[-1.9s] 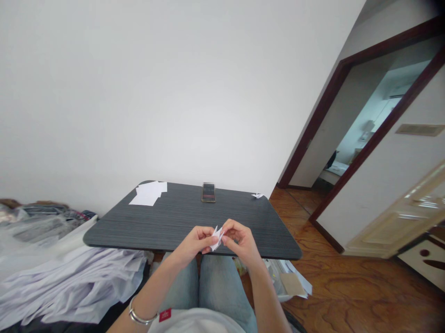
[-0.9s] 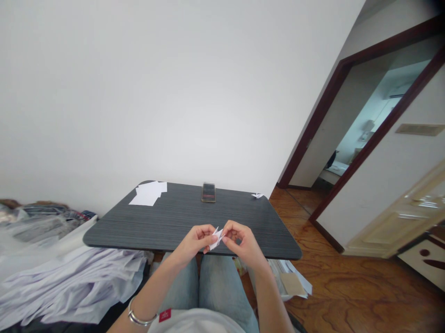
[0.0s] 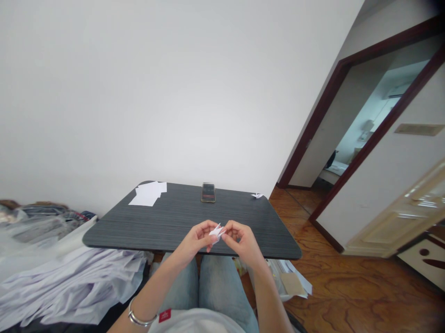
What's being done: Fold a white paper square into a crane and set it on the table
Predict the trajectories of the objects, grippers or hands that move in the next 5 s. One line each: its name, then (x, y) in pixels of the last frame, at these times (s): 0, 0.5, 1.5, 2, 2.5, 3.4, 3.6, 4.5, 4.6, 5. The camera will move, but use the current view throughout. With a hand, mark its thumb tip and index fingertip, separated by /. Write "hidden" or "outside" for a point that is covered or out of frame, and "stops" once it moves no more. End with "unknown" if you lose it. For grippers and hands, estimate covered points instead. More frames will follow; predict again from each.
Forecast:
left hand: (219, 236)/(222, 231) (220, 232)/(222, 224) (217, 231)/(220, 224) (217, 233)/(217, 216) (217, 234)/(216, 223) (216, 235)/(217, 226) stops
right hand: (222, 235)/(221, 237) (222, 229)/(223, 231) (225, 228)/(222, 231) (225, 231)/(221, 234) (222, 234)/(220, 235) (223, 234)/(221, 234) (223, 233)/(220, 233) (223, 233)/(221, 236) (223, 233)/(222, 237) (222, 232)/(226, 228)

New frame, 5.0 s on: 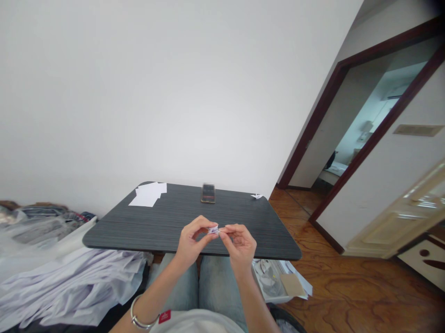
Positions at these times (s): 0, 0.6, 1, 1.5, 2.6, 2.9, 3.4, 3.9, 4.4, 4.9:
left hand: (216, 235)/(218, 228) (215, 235)/(217, 229) (215, 235)/(217, 229) (216, 236)/(217, 229) (217, 235)/(217, 229) (216, 236)/(217, 230) (217, 236)/(217, 229) (216, 236)/(217, 228) (217, 235)/(218, 227) (215, 229)/(214, 219)
right hand: (222, 233)/(225, 229) (221, 233)/(219, 232) (219, 233)/(221, 233) (221, 233)/(221, 234) (222, 231)/(220, 234) (221, 231)/(222, 234) (222, 230)/(231, 229) (227, 228)/(224, 228) (222, 228)/(219, 233) (222, 224)/(217, 226)

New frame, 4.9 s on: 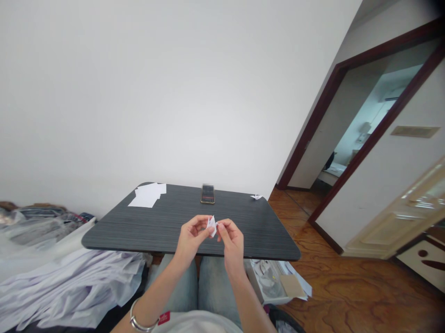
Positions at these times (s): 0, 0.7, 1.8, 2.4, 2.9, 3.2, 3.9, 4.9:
left hand: (215, 229)/(213, 219) (213, 227)/(206, 221) (215, 228)/(209, 220) (215, 228)/(209, 221) (215, 229)/(209, 221) (215, 226)/(206, 225) (213, 227)/(210, 223) (212, 232)/(214, 232)

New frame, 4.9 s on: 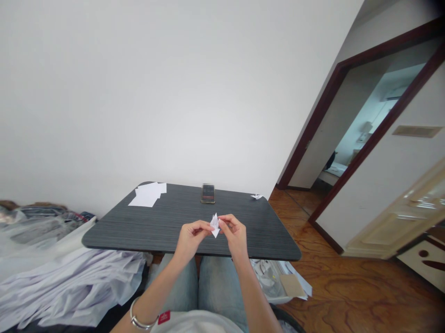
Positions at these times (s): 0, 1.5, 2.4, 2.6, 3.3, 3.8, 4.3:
right hand: (221, 221)/(219, 219) (222, 223)/(220, 215) (220, 222)/(218, 223) (220, 222)/(218, 224) (218, 227)/(218, 227) stops

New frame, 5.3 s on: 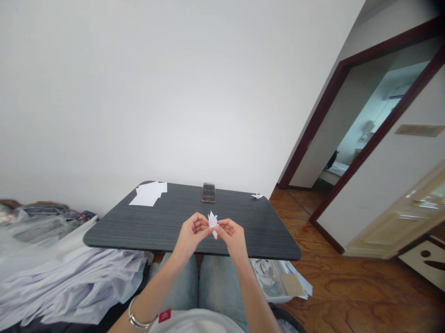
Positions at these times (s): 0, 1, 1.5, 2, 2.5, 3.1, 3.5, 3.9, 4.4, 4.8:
left hand: (215, 229)/(207, 225) (213, 224)/(205, 221) (213, 224)/(216, 223) (212, 225)/(214, 225) (213, 225)/(210, 223) (213, 228)/(212, 227) (212, 227)/(213, 228) (213, 227)/(209, 227) (212, 227)/(204, 222) (210, 220)/(209, 221)

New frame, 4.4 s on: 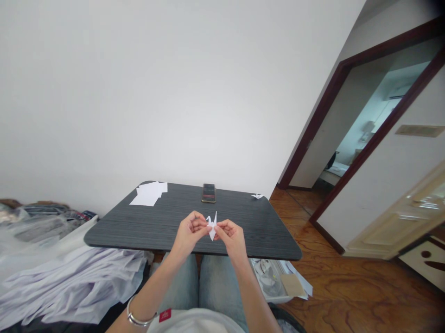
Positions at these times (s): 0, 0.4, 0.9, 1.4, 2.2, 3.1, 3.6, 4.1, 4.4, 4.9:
left hand: (212, 227)/(204, 222) (210, 220)/(209, 221) (207, 222)/(210, 220) (206, 221)/(209, 221) (211, 222)/(210, 225) (212, 223)/(213, 227) (212, 225)/(214, 227) (213, 226)/(214, 230) (215, 228)/(213, 223) (215, 227)/(211, 234)
right hand: (215, 227)/(216, 228) (214, 227)/(215, 228) (214, 227)/(215, 229) (214, 228)/(215, 229) (216, 226)/(215, 226) (216, 229)/(218, 223) (220, 225)/(217, 227) stops

